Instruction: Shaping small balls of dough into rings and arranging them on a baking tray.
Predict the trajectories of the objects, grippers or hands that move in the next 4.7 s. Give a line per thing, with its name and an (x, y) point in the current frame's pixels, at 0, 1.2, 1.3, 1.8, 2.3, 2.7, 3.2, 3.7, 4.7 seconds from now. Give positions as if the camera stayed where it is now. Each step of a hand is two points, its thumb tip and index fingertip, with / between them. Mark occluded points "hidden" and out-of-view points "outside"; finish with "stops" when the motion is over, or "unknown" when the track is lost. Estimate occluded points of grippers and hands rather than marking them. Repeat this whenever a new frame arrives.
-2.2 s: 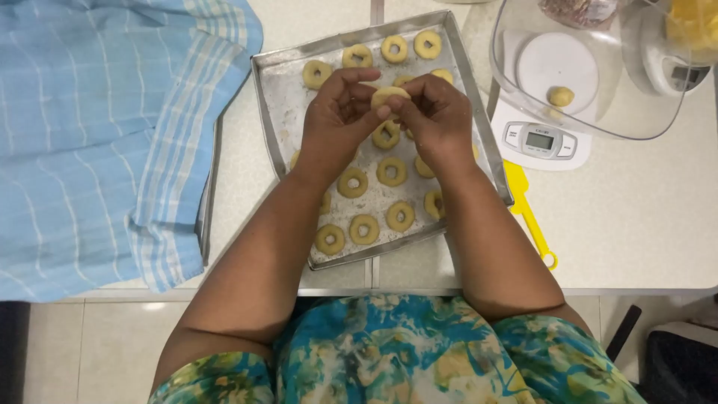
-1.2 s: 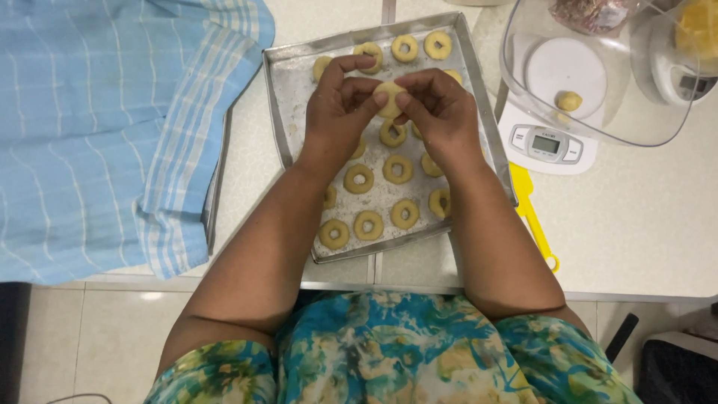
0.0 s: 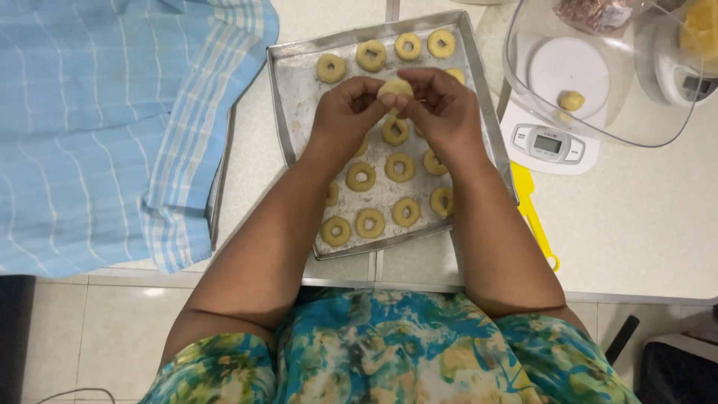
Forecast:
left hand: (395, 97)/(394, 94) (392, 97)/(381, 66) (390, 96)/(380, 62) (393, 93)/(379, 59) (395, 96)/(376, 56) (385, 91)/(376, 58) (396, 97)/(395, 99) (402, 96)/(395, 99) (394, 97)/(391, 91)
right hand: (394, 99)/(400, 76) (401, 94)/(406, 52) (401, 99)/(392, 76) (392, 99)/(397, 81) (401, 93)/(414, 86) (385, 116)/(408, 48) (387, 111)/(398, 74) (392, 101)/(402, 66) (389, 101)/(403, 94)

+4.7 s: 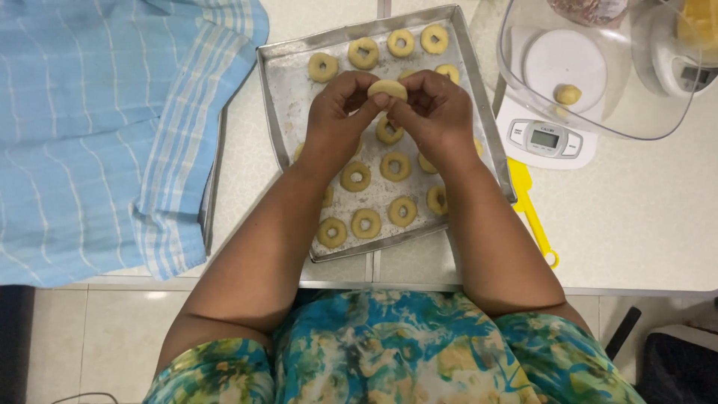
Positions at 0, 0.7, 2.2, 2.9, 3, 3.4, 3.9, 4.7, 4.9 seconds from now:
left hand: (386, 96)/(383, 90) (392, 102)/(394, 90) (385, 98)/(378, 105) (389, 103)/(383, 111) (387, 101)/(381, 109) (387, 106)/(382, 89) (390, 106)/(385, 89) (379, 92)/(368, 65) (378, 89)/(362, 56)
right hand: (381, 100)/(395, 93) (384, 102)/(400, 73) (389, 107)/(392, 99) (394, 98)/(401, 99) (396, 95)/(398, 93) (396, 95)/(401, 61) (403, 91)/(403, 58) (390, 92)/(388, 76) (387, 87)/(385, 77)

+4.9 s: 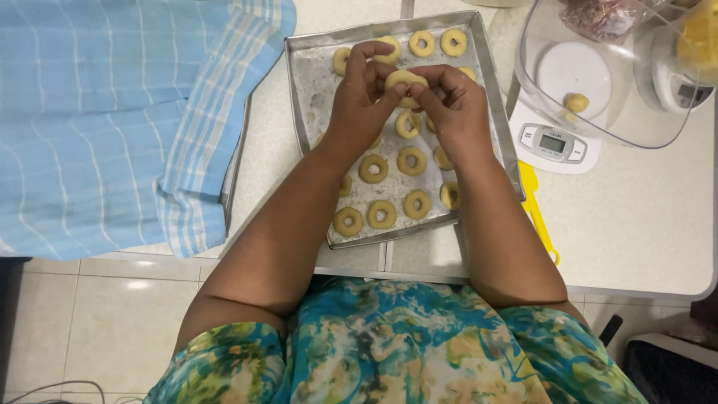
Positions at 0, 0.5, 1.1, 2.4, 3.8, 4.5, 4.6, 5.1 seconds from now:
piece of yellow dough: (406, 86) (407, 53) (319, 69) (362, 73) stops
piece of yellow dough: (577, 102) (577, 102) (577, 102) (597, 122) (429, 97) (418, 99) (432, 98) (409, 96)
left hand: (404, 87)/(392, 54) (285, 49)/(270, 15) (237, 47)/(233, 17) (340, 53)/(343, 35) (431, 105)/(431, 86) (414, 107)/(423, 94) (419, 104)/(433, 94) (406, 98)/(417, 88)
right hand: (413, 85)/(410, 75) (414, 48)/(411, 33) (316, 57)/(315, 57) (595, 130)/(594, 101) (440, 101)/(435, 85) (429, 100)/(431, 93) (441, 96)/(440, 90) (411, 115)/(417, 91)

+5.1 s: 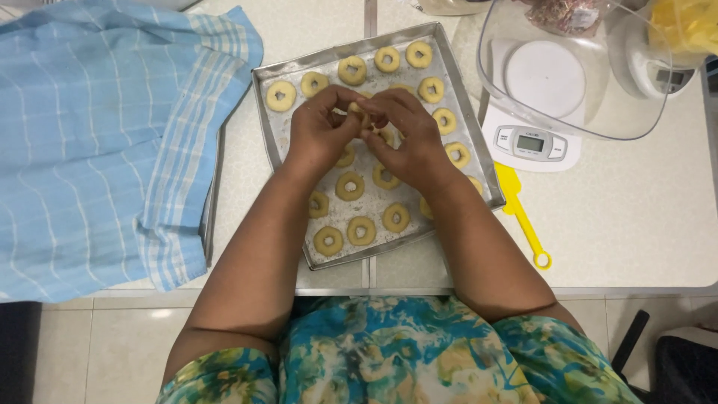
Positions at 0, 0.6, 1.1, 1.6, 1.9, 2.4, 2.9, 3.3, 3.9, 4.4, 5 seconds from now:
piece of yellow dough: (356, 109) (382, 110) (364, 109) (363, 113) (356, 111) (367, 112) (374, 112) (370, 105) (372, 112) stops
left hand: (358, 111)/(368, 100) (375, 124)/(374, 109) (364, 111)/(374, 100) (363, 116)/(363, 107) (357, 113)/(361, 103) (367, 119)/(361, 103) (374, 112)/(372, 105) (378, 116)/(364, 108) (371, 117)/(367, 97) (371, 116)/(368, 96) (365, 101)/(376, 94)
right hand: (361, 128)/(360, 104) (385, 108)/(382, 93) (369, 116)/(365, 109) (372, 114)/(360, 100) (364, 120)/(362, 110) (375, 112)/(367, 102) (386, 108)/(382, 112) (372, 115)/(372, 105) (378, 117)/(377, 98) (377, 119)/(379, 87) (366, 124)/(375, 104)

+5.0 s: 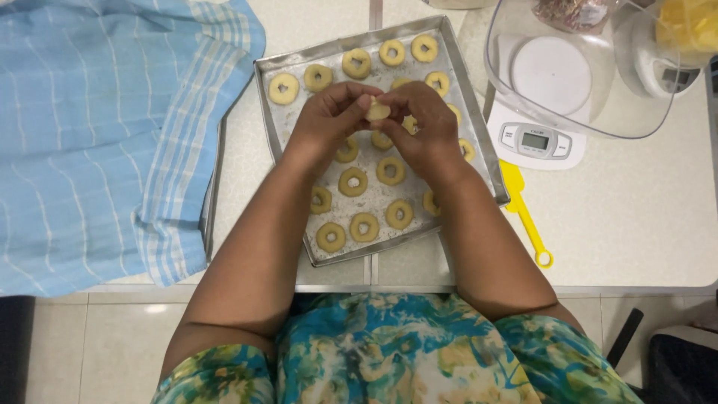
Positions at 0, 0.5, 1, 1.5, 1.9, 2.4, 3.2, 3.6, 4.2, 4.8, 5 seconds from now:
piece of yellow dough: (378, 110) (378, 119) (380, 110) (379, 113) (380, 109) (378, 105) (375, 104) (379, 110) (375, 105) (378, 95) (378, 94)
left hand: (370, 95)/(381, 88) (376, 109)/(377, 102) (378, 102)/(381, 93) (374, 104)/(388, 101) (369, 97)/(381, 98) (385, 111)/(378, 79) (384, 110)/(372, 97) (382, 109)/(379, 94) (377, 100)/(372, 96) (379, 96)/(375, 87) (376, 99)/(375, 95)
right hand: (371, 119)/(381, 99) (363, 123)/(375, 101) (386, 104)/(389, 98) (373, 120)/(392, 111) (381, 108)/(388, 113) (379, 109)/(383, 90) (372, 110)/(379, 104) (383, 104)/(387, 107) (375, 114)/(379, 97) (370, 118)/(383, 77) (379, 106)/(385, 90)

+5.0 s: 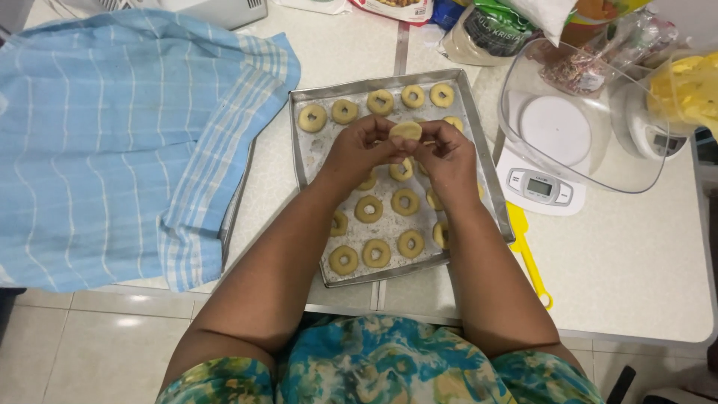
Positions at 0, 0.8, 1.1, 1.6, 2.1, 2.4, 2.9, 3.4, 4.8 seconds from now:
piece of yellow dough: (405, 131) (405, 139) (405, 143) (403, 144) (406, 143) (407, 151) (405, 139) (406, 140) (407, 151)
right hand: (405, 142)/(412, 129) (409, 141)/(411, 137) (413, 139)/(416, 116) (412, 137)/(407, 126) (418, 130)/(410, 125) (411, 137)/(410, 135) (402, 148)/(417, 116) stops

